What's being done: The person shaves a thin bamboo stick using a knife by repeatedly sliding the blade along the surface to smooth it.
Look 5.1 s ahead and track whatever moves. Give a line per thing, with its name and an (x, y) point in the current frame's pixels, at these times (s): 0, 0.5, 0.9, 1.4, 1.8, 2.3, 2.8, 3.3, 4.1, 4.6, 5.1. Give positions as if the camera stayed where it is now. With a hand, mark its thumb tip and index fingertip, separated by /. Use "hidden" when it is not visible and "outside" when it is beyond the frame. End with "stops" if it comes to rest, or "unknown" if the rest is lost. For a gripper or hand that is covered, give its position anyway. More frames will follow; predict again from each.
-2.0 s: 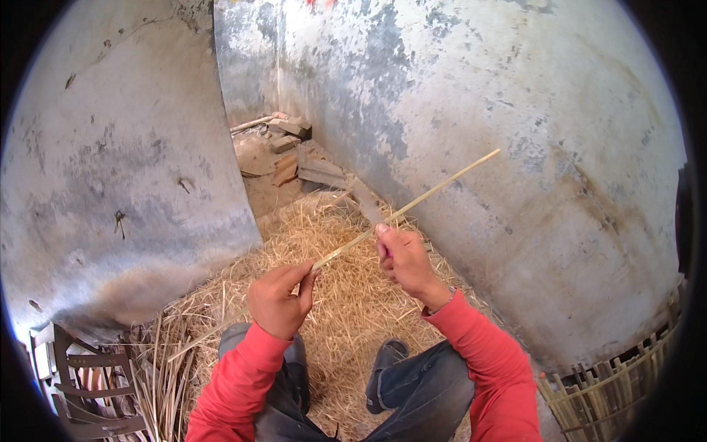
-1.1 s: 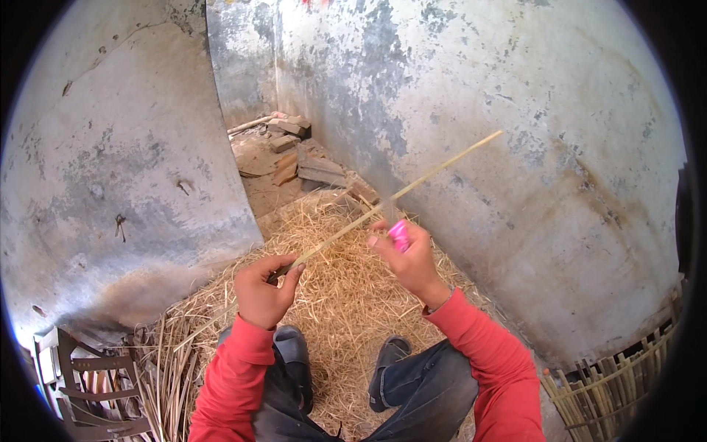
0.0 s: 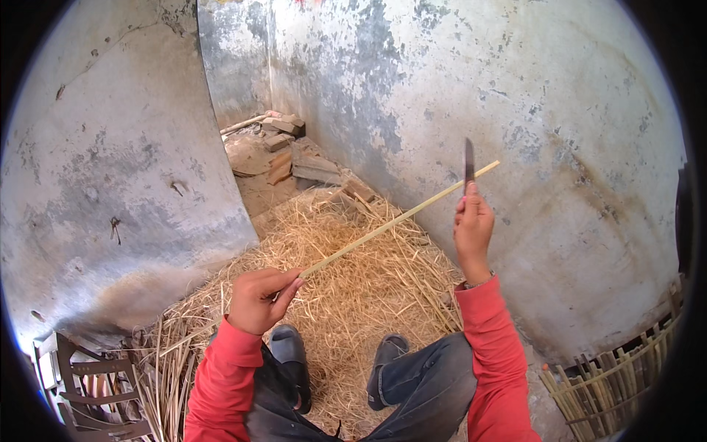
thin bamboo stick: (337, 254) (338, 257) (352, 253) (329, 268) (334, 252) (332, 253) (320, 253) (335, 251) (335, 254) (332, 257) (337, 268)
knife with pink handle: (470, 177) (402, 208) (321, 262) (475, 175) (383, 204) (437, 160) (454, 166) (394, 198) (328, 258) (321, 262) (415, 205)
left hand: (299, 284)/(300, 273) (301, 283)/(303, 276) (318, 280)/(319, 276) (289, 292)/(289, 291) (302, 281)/(302, 282) (294, 282)/(295, 278) (281, 289)/(283, 282) (295, 285)/(296, 280) (307, 281)/(307, 281) (314, 281)/(315, 280) (317, 296)/(319, 289)
right hand: (470, 185)/(457, 210) (409, 215)/(404, 233) (337, 264)/(343, 275) (474, 181)/(465, 208) (389, 213)/(387, 233) (437, 172)/(431, 204) (455, 175)/(451, 205) (408, 203)/(414, 232) (345, 259)/(357, 275) (338, 264)/(346, 277) (398, 205)/(397, 223)

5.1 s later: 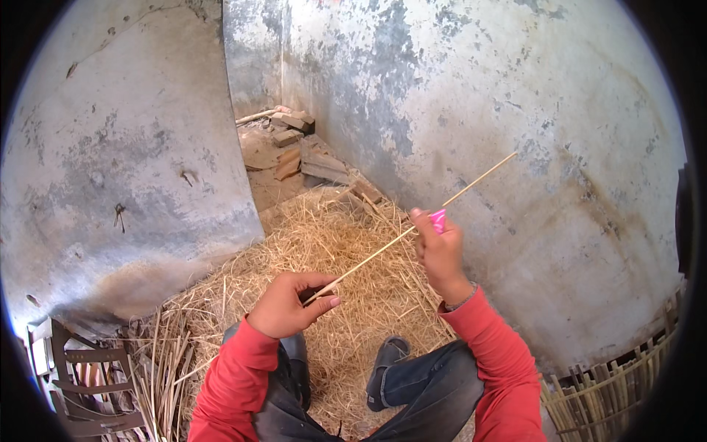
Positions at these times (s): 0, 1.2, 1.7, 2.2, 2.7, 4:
thin bamboo stick: (356, 269) (368, 239) (359, 245) (367, 241) stops
knife with pink handle: (435, 210) (389, 212) (399, 204) (412, 199) (364, 234) (364, 233)
left hand: (334, 296)/(336, 289) (328, 282)/(331, 278) (326, 281)/(326, 278) (328, 278)/(329, 269) (323, 279)/(324, 270) (333, 284)/(331, 277)
right hand: (418, 210)/(416, 227) (400, 225)/(399, 240) (404, 217)/(403, 233) (408, 216)/(404, 230) (375, 245)/(380, 264) (377, 239)/(380, 256)

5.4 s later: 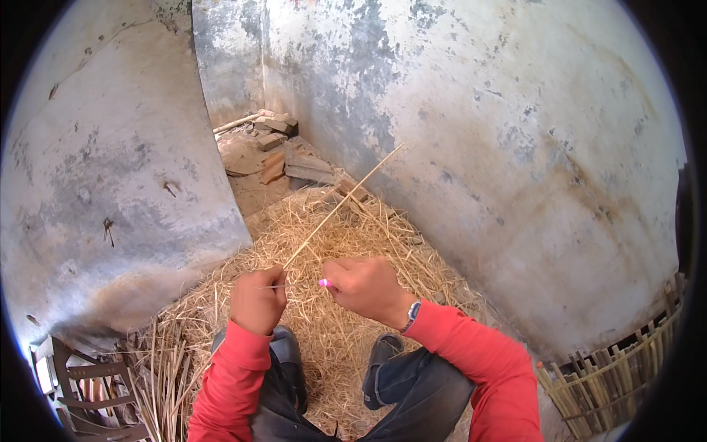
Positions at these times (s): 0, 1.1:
thin bamboo stick: (300, 248) (306, 264)
knife with pink handle: (309, 284) (302, 235)
left hand: (282, 278)/(282, 275) (294, 285)/(290, 281)
right hand: (330, 274)/(332, 273) (320, 222)/(321, 220)

